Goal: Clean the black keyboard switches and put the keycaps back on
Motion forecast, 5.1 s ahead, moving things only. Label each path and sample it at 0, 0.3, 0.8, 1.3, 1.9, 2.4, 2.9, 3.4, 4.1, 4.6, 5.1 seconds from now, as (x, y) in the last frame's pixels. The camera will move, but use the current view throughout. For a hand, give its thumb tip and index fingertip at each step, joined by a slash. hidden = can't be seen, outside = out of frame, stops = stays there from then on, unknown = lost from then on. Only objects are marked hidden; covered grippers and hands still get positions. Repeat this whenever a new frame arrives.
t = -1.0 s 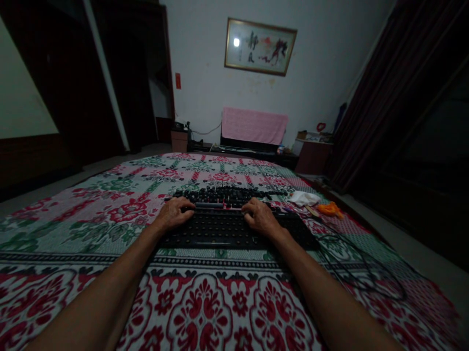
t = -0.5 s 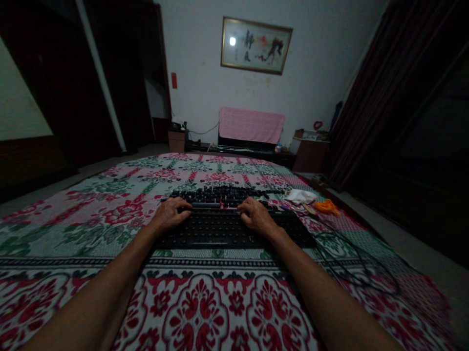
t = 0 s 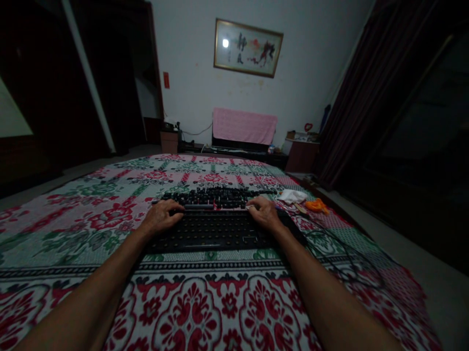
white cleaning wipe sheet: (292, 196) (292, 196) (292, 196) (292, 196) (292, 196) (292, 196) (292, 196) (289, 196) (273, 184) (223, 208) (215, 227)
small crumpled tissue wad: (250, 207) (245, 210) (253, 206) (252, 207) (258, 201) (289, 197) (317, 211) hidden hidden (322, 205) (322, 205)
left hand: (181, 214)/(184, 210) (181, 213)/(184, 211) (181, 213)/(184, 210) (182, 214)/(184, 210) (182, 214)/(184, 211) (182, 215)/(183, 211) (181, 215)/(183, 213) (181, 214)/(184, 213) (184, 212)/(185, 210) (218, 201)/(217, 190) (219, 201)/(218, 204)
right hand: (252, 207)/(247, 206) (249, 209)/(244, 210) (256, 205)/(251, 208) (255, 209)/(250, 211) (262, 200)/(257, 200) (287, 200)/(284, 195) (314, 213)/(311, 209) (301, 198)/(298, 196) (286, 179)/(280, 182) (232, 197)/(227, 200) (228, 206)/(221, 196)

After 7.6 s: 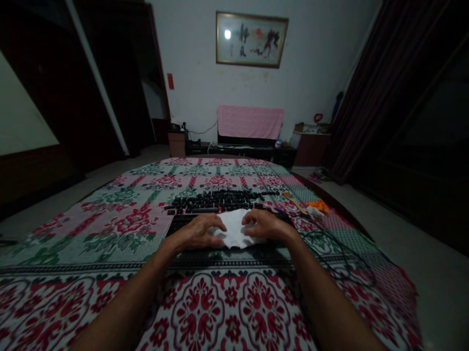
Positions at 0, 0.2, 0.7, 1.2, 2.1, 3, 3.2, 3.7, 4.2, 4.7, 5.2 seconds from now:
white cleaning wipe sheet: (234, 228) (234, 228) (231, 228) (235, 227) (236, 222) (238, 219) (219, 216) (218, 220) (218, 227) (216, 236) (217, 241)
left hand: (221, 242)/(226, 231) (222, 239)/(227, 237) (218, 217)/(219, 218) (210, 226)/(216, 226) (207, 229)/(214, 228) (213, 231)/(218, 225) (209, 213)/(213, 214) (202, 202)/(200, 207) (212, 211)/(217, 210) (219, 214)/(223, 212) (225, 221)/(231, 221)
right hand: (248, 232)/(243, 226) (246, 251)/(242, 236) (253, 227)/(248, 226) (257, 220)/(247, 217) (221, 246)/(220, 240) (225, 229)/(222, 229) (225, 232)/(222, 217) (238, 209)/(233, 207) (235, 213)/(231, 209) (227, 218)/(220, 213) (221, 218)/(225, 201)

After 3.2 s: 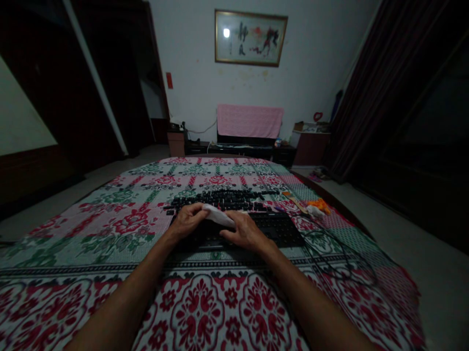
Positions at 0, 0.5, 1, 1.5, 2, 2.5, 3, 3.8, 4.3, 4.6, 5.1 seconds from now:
white cleaning wipe sheet: (218, 215) (217, 219) (217, 227) (216, 236) (217, 241) (214, 221) (218, 226) (220, 222) (228, 221) (226, 223) (224, 218)
left hand: (208, 212)/(212, 214) (201, 201)/(199, 207) (212, 211)/(217, 210) (218, 214)/(223, 212) (225, 220)/(231, 221) (213, 204)/(213, 204) (218, 210)/(218, 209) (215, 210)/(216, 207) (213, 226)/(227, 222) (216, 225)/(227, 218) (217, 215)/(217, 214)
right hand: (224, 232)/(222, 217) (238, 209)/(233, 207) (235, 213)/(231, 209) (226, 218)/(219, 213) (220, 218)/(225, 200) (232, 207)/(221, 206) (223, 216)/(219, 215) (225, 216)/(219, 215) (235, 208)/(226, 214) (230, 223)/(225, 211) (227, 217)/(224, 206)

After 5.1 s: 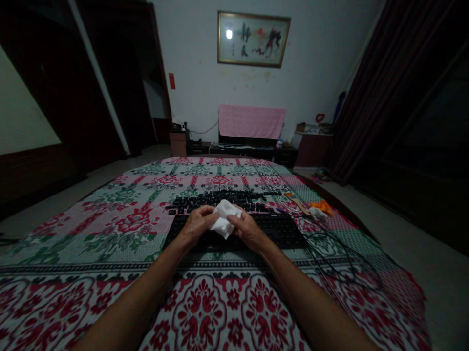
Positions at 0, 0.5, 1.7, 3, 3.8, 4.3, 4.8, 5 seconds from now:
white cleaning wipe sheet: (226, 218) (225, 223) (227, 227) (200, 223) (183, 221) (175, 228) (172, 233) (172, 239)
left hand: (220, 216)/(219, 215) (216, 220)/(221, 218) (184, 214)/(185, 211) (176, 216)/(181, 211) stops
right hand: (229, 217)/(226, 206) (231, 220)/(227, 210) (235, 230)/(226, 225) (207, 218)/(197, 222) (194, 219)/(183, 219) (182, 229)/(179, 232) (178, 233)/(174, 236) (179, 237)/(173, 240)

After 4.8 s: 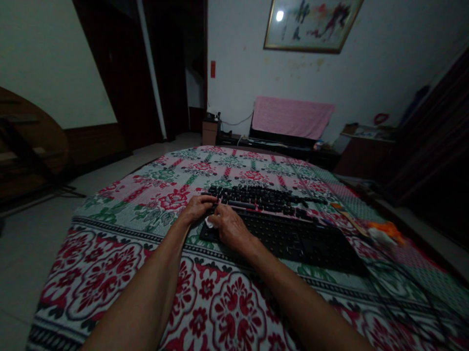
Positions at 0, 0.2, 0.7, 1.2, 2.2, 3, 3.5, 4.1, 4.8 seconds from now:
white cleaning wipe sheet: (210, 221) (210, 227) (206, 233) (213, 225) (217, 207) (231, 210) (231, 210) (242, 209) (246, 210)
right hand: (216, 223)/(211, 224) (217, 227)/(210, 228) (212, 232)/(208, 234) (221, 223)/(211, 222) (224, 207)/(217, 207) (237, 210)/(231, 210) (237, 210)/(230, 209) (250, 209)/(243, 206) (254, 210)/(247, 209)

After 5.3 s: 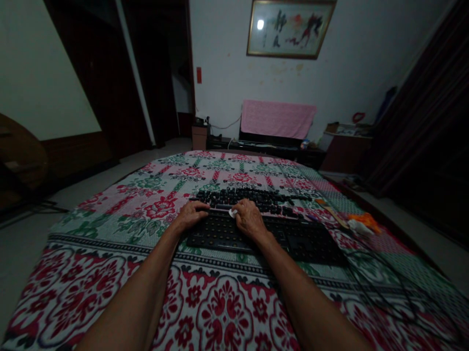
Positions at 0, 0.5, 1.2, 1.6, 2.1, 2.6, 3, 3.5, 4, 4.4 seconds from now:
white cleaning wipe sheet: (232, 213) (239, 208) (213, 216) (221, 221) (207, 222) (205, 222) (203, 226) (196, 229) (193, 238) (193, 242)
right hand: (238, 213)/(232, 211) (246, 209)/(242, 209) (222, 217)/(213, 215) (227, 219)/(226, 219) (214, 223)/(209, 222) (212, 222)/(208, 223) (210, 226)/(204, 227) (200, 232)/(195, 232) (197, 236)/(193, 238) (196, 241)/(192, 242)

